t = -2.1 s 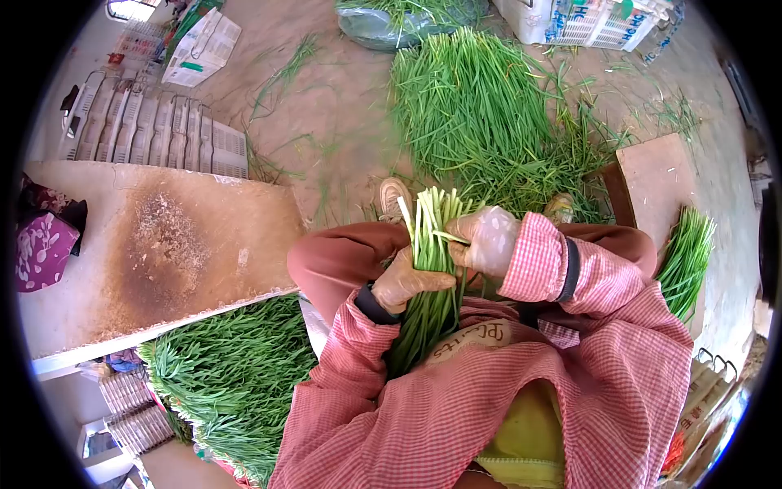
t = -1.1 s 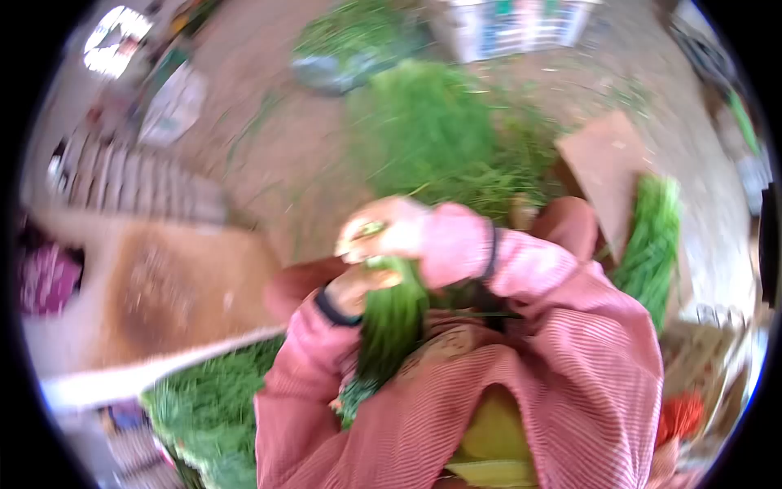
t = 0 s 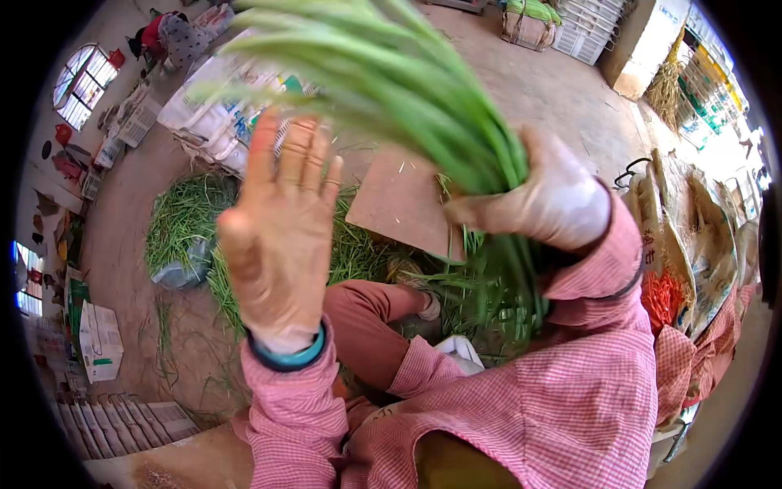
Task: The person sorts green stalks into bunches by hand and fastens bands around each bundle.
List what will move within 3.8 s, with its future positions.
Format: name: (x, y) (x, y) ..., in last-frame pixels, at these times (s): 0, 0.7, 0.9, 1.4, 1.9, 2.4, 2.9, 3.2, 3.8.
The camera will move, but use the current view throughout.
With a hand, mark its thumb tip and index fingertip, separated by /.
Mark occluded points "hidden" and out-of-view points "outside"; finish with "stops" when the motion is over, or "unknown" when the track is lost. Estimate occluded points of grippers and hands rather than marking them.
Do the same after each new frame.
bunch of green stalks: (458, 137) (490, 200) hidden hidden hidden hidden hidden hidden hidden
large bundle of green stalks: hidden (501, 234) (491, 227) (486, 238) (479, 247) (476, 184) stops
left hand: (235, 215)/(284, 129) (500, 190)/(445, 196) (508, 188)/(453, 188) (493, 199)/(440, 191) (458, 208)/(422, 184) (260, 276)/(261, 278) (247, 289)/(245, 288) (226, 239)/(218, 237) (238, 228)/(240, 227)
right hand: (445, 214)/(435, 167) (503, 194)/(517, 171) (492, 192)/(503, 185) (519, 195)/(524, 184) (513, 173)/(523, 159) (236, 228)/(241, 220) (229, 235)/(231, 220) (230, 233)/(232, 214) (229, 235)/(237, 224)

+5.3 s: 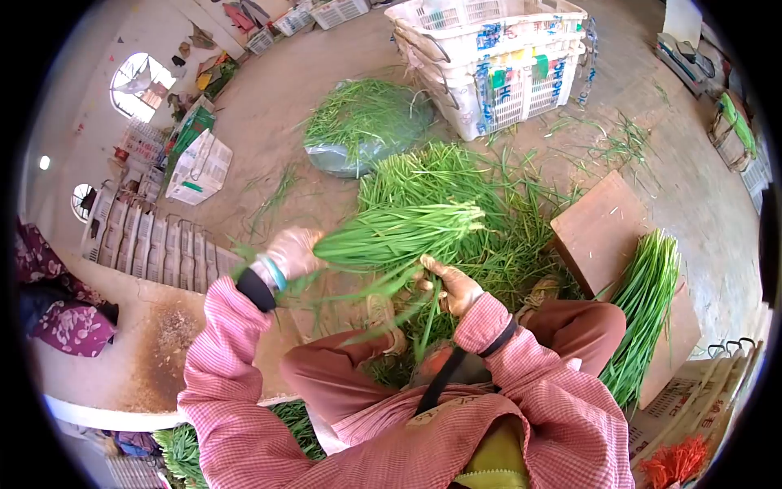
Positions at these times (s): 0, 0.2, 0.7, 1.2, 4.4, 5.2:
bunch of green stalks: (379, 238) (318, 251) (282, 260) (279, 276) (405, 374) (389, 378)
left hand: (329, 259)/(326, 245) (256, 249)/(261, 234) (227, 256)/(235, 238) (224, 261)/(241, 242) (404, 417)/(414, 391) (400, 408)/(403, 387)
right hand: (430, 257)/(417, 263) (479, 274)/(473, 271) (356, 269)/(347, 239) (491, 335)/(492, 328) (409, 276)/(405, 293) (410, 357)/(415, 349)

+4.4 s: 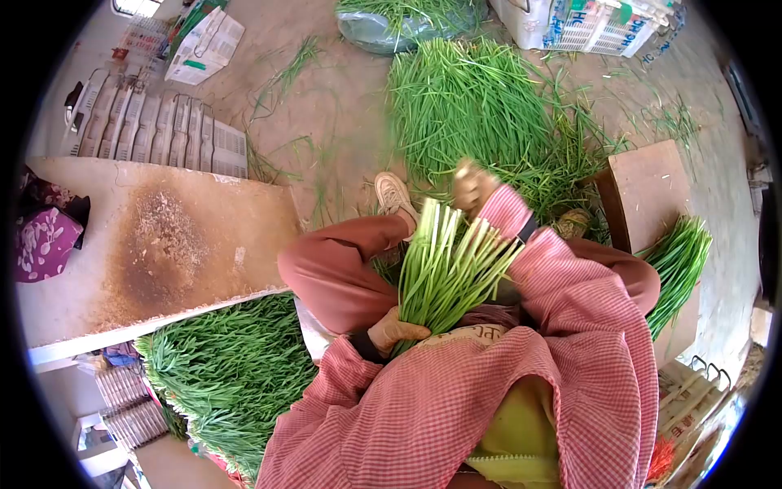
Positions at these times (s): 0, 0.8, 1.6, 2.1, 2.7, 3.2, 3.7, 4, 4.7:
bunch of green stalks: (437, 281) (417, 285) (418, 284) (419, 285) (451, 276) (439, 275) (441, 274) (434, 273) (439, 279)
left hand: (429, 338)/(443, 304) (426, 325)/(431, 298) (431, 336)/(430, 311) (429, 329)/(422, 299) (428, 318)/(410, 278) (444, 305)/(418, 270) (439, 301)/(400, 265) (434, 307)/(409, 270) (436, 287)/(451, 225)
right hand: (462, 161)/(452, 181) (449, 262)/(452, 252) (570, 183)/(571, 175) (428, 253)/(432, 250) (480, 203)/(439, 211) (500, 178)/(502, 167) (485, 229)/(498, 205) (522, 191)/(524, 182) (434, 216)/(424, 205)

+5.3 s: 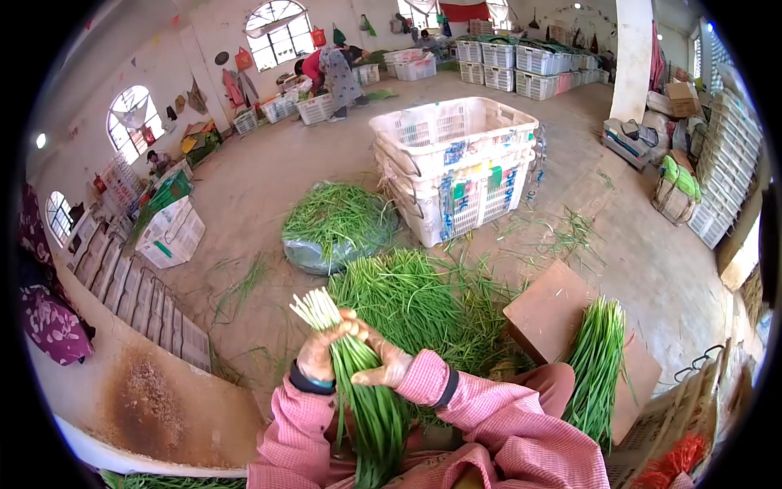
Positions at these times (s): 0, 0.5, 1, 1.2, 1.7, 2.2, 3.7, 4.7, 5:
bunch of green stalks: (367, 391) (356, 370) (379, 383) (381, 398) (380, 406) (381, 400) (389, 398) (399, 345) (662, 321)
left hand: (340, 329)/(346, 318) (316, 329)/(322, 311) (351, 372)/(357, 338) (376, 377)/(375, 351) (372, 385)/(382, 362) (382, 382)/(386, 366) (392, 378)/(386, 355) (380, 313)/(385, 286) (591, 293)/(562, 266)
right hand: (361, 376)/(362, 318) (376, 402)/(394, 323) (378, 400)/(377, 384) (399, 403)/(402, 376) (426, 302)/(429, 294) (425, 284)/(434, 278) (388, 343)/(397, 342) (393, 371)/(415, 316) (646, 337)/(647, 319)

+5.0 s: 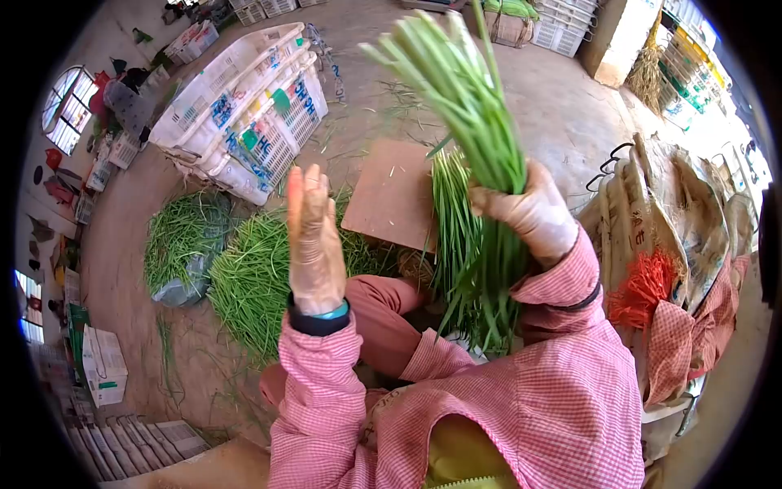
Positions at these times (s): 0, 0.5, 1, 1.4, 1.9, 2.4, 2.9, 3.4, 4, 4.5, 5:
large bundle of green stalks: (456, 232) (473, 229) (474, 230) (481, 218) (488, 225) (478, 229) (478, 229) (478, 229) (478, 229) (478, 229) (484, 221)
red tie band: hidden (511, 153) (511, 153) (497, 156) (470, 150) (430, 183) stops
left hand: (320, 201)/(307, 174) (493, 199)/(436, 194) (495, 204)/(444, 195) (493, 204)/(442, 195) (491, 205)/(442, 198) (439, 219)/(433, 219) (439, 205)/(440, 206) (441, 208)/(439, 207) (445, 209)/(443, 208) stops
right hand: (470, 202)/(465, 173) (471, 222)/(487, 207) (488, 209)/(485, 207) (499, 166)/(503, 165) (479, 179)/(474, 179) (443, 200)/(441, 200) (448, 199)/(449, 199) (449, 203)/(451, 201) (449, 203)/(450, 201) (448, 201)/(449, 200) (431, 163)/(432, 160)

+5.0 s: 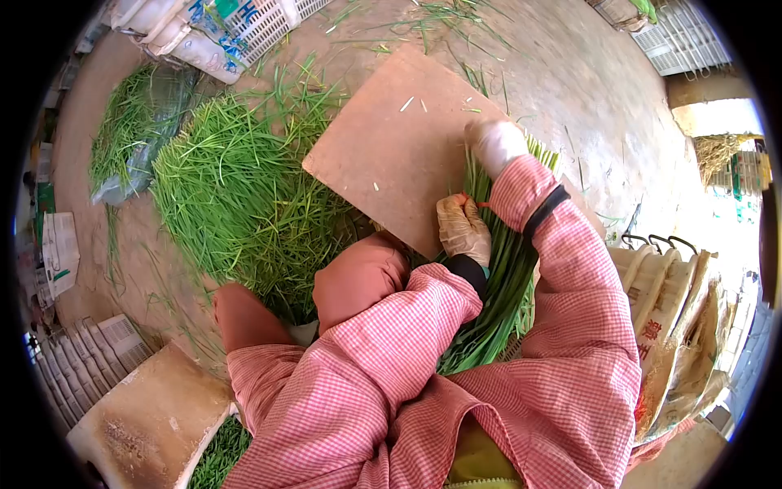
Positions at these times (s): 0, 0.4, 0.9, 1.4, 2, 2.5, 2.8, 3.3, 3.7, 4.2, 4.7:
large bundle of green stalks: (507, 254) (498, 261) (471, 258) (486, 255) (472, 248) (587, 284) (585, 280) (478, 183) (495, 185) (502, 177) (533, 186)
red tie band: (477, 203) (510, 208) (509, 223) (520, 217) (514, 212) (530, 216) (507, 215) (419, 175) (419, 185) (447, 164) (468, 150)
left hand: (468, 202)/(464, 200) (484, 196)/(481, 192) (495, 218)/(490, 213) (510, 198)/(465, 161) (498, 207)/(486, 182) (531, 251)/(598, 275) (548, 258)/(593, 268) (450, 281)/(473, 248) (402, 219)/(415, 111) (406, 213)/(398, 174) (424, 237)/(419, 170)
right hand: (473, 126)/(476, 120) (522, 208)/(551, 183) (484, 216)/(496, 191) (534, 211)/(514, 212) (524, 207)/(509, 205) (533, 194)/(543, 203) (508, 190)/(519, 198) (423, 151)/(423, 150) (424, 222)/(417, 214) (423, 162)/(421, 177) (456, 195)/(470, 189)

